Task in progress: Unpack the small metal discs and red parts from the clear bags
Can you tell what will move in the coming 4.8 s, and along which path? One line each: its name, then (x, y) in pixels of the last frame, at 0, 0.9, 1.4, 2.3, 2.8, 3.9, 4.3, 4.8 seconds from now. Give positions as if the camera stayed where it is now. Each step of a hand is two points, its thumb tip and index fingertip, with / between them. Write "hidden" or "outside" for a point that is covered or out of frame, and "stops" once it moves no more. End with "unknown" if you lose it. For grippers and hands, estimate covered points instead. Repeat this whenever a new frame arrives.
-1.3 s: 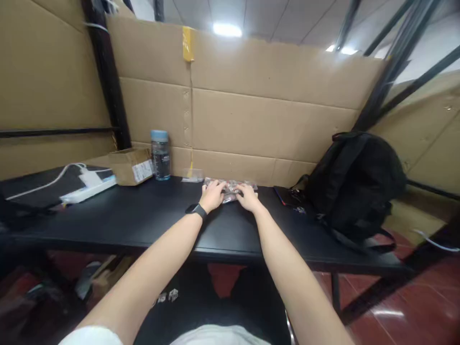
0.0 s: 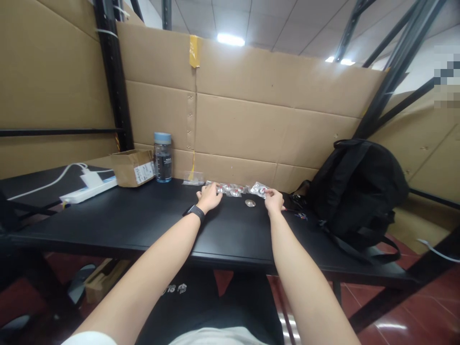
clear bag of parts: (259, 190) (254, 192) (249, 190) hidden hidden hidden hidden hidden
small metal disc: (250, 203) (250, 203) (248, 201) (234, 193) (230, 195) (232, 192) (232, 193) (232, 210)
small red part: hidden (210, 203) (208, 200) (227, 190) (227, 189) (231, 188) (232, 191) (235, 208)
left hand: (220, 193)/(219, 188) (207, 189)/(211, 184) (209, 200)/(208, 200) (228, 191)/(227, 191) (227, 188)/(227, 190) (229, 188)/(230, 189) (228, 186)/(230, 184) (219, 195)/(220, 193)
right hand: (267, 194)/(264, 193) (253, 192)/(252, 190) (247, 207)/(247, 199) (235, 194)/(237, 186) (229, 196)/(232, 187) (234, 188)/(233, 190) (232, 192)/(232, 195) (237, 197)/(238, 202)

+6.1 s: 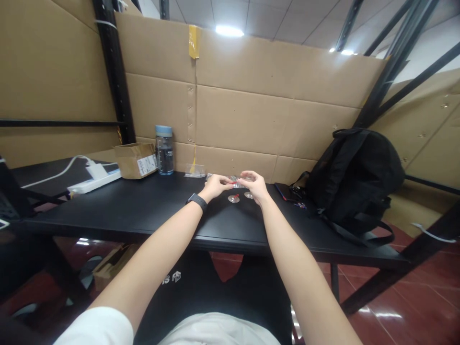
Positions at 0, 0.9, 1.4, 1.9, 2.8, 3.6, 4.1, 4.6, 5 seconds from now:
small metal disc: (234, 198) (234, 198) (234, 198) (234, 198) (234, 197) (234, 188) (233, 191) (231, 185) (236, 189)
small metal disc: (238, 181) (235, 179) (234, 180) (234, 181) (233, 191) (233, 181) (232, 184) (231, 180) (235, 182)
small red part: (231, 182) (232, 178) (231, 180) (233, 180) (231, 192) (232, 184) (231, 187) (229, 183) (233, 185)
left hand: (234, 187)/(233, 184) (235, 178)/(233, 179) (231, 181)/(232, 180) (232, 181)/(232, 181) (228, 195)/(229, 195) (230, 181)/(229, 182) (230, 184)/(229, 185) (218, 176)/(217, 179) (197, 182)/(194, 181)
right hand: (238, 181)/(243, 175) (235, 182)/(239, 175) (233, 183)/(237, 178) (235, 180)/(237, 178) (232, 197)/(234, 193) (232, 183)/(235, 185) (231, 185)/(229, 181) (231, 184)/(232, 176) (231, 187)/(233, 177)

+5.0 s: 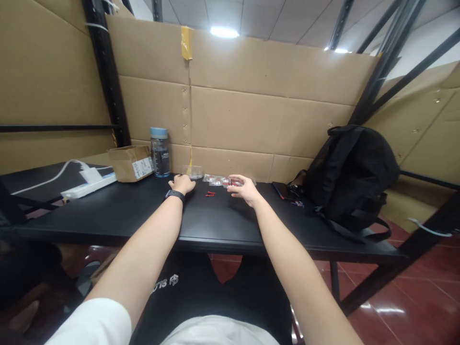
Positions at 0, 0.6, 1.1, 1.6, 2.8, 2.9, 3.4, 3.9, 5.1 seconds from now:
small metal disc: (232, 189) (233, 188) (244, 182) (244, 187) (239, 190) (239, 191) (237, 190) hidden hidden
small metal disc: (232, 182) (233, 182) (244, 176) (244, 182) (240, 187) (241, 187) (238, 187) hidden hidden
small red part: (230, 185) (230, 185) (243, 179) (242, 185) (239, 189) (239, 190) (238, 189) hidden hidden
small clear plastic bag: (193, 177) (192, 177) (234, 193) stops
left hand: (194, 183)/(191, 182) (192, 187)/(191, 182) (228, 193)/(233, 191) (231, 205)/(235, 200) (227, 207)/(233, 201) (227, 207)/(234, 201) (228, 207)/(234, 200) (228, 207)/(234, 201) (226, 198)/(230, 199)
right hand: (228, 187)/(229, 177) (227, 191)/(227, 180) (238, 185)/(241, 174) (238, 192)/(239, 185) (233, 198)/(238, 195) (233, 197)/(238, 195) (237, 190)/(234, 190) (235, 199)/(233, 196) (231, 187)/(231, 185)

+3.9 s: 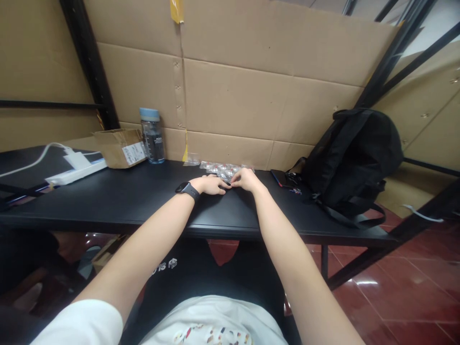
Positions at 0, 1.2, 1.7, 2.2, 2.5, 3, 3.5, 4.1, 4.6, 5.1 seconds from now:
left hand: (225, 194)/(232, 188) (224, 185)/(227, 187) (225, 184)/(224, 181) (220, 179)/(216, 179) (217, 183)/(224, 178) (220, 178)/(222, 169) (220, 179)/(222, 170) (219, 180)/(222, 171) (222, 181)/(223, 171) (221, 185)/(220, 182)
right hand: (232, 186)/(231, 184) (229, 174)/(229, 172) (237, 183)/(237, 182) (237, 179)/(234, 174) (233, 186)/(228, 179) (232, 179)/(232, 172) (233, 182)/(234, 172) (234, 183)/(234, 172) (232, 183)/(235, 172) (240, 175)/(244, 170)

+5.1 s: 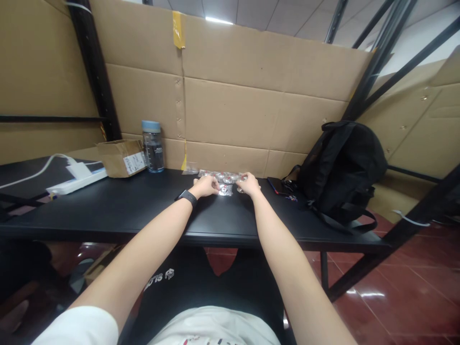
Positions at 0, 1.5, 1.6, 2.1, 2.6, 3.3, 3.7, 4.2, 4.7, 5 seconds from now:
small metal disc: hidden (239, 190) (237, 191) (234, 194) (230, 196) (225, 200) (226, 200) (225, 179) stops
small red part: hidden (206, 188) (206, 188) (207, 187) (209, 179) (213, 179) (214, 180) (221, 177) stops
left hand: (218, 193)/(218, 190) (200, 185)/(201, 184) (201, 188)/(202, 187) (208, 190)/(208, 190) (211, 181)/(209, 181) (213, 181)/(211, 181) (215, 180)/(214, 183) (221, 177)/(220, 178) stops
right hand: (237, 183)/(241, 178) (236, 194)/(238, 189) (234, 195)/(237, 189) (234, 198)/(232, 187) (233, 201)/(226, 193) (226, 206)/(221, 197) (230, 205)/(221, 198) (226, 182)/(227, 172) (224, 184)/(226, 173) (225, 175)/(226, 179)

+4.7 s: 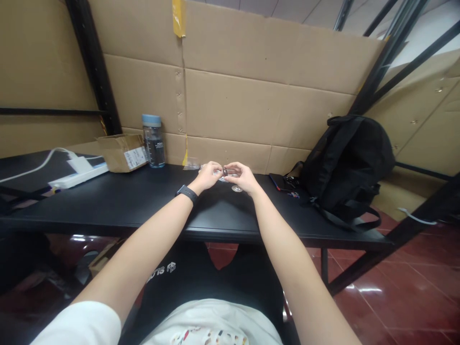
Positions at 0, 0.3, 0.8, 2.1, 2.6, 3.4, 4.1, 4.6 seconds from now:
small metal disc: (224, 174) (225, 176) (226, 175) (225, 191) stops
small metal disc: (236, 189) (236, 189) (236, 189) (236, 189) (236, 189) (236, 187) (230, 173) (227, 171)
small red part: (223, 172) (225, 173) (226, 173) (225, 187) stops
small red part: hidden hidden hidden hidden (211, 187) (215, 179) (219, 175) (223, 171)
left hand: (223, 173)/(224, 173) (225, 173)/(224, 173) (223, 168)/(225, 168) (225, 187)/(224, 187) (213, 188)/(212, 187) (218, 180)/(216, 180) (222, 178)/(221, 176) (224, 172)/(224, 173)
right hand: (225, 180)/(228, 169) (226, 170)/(228, 175) (229, 174)/(229, 178) unknown

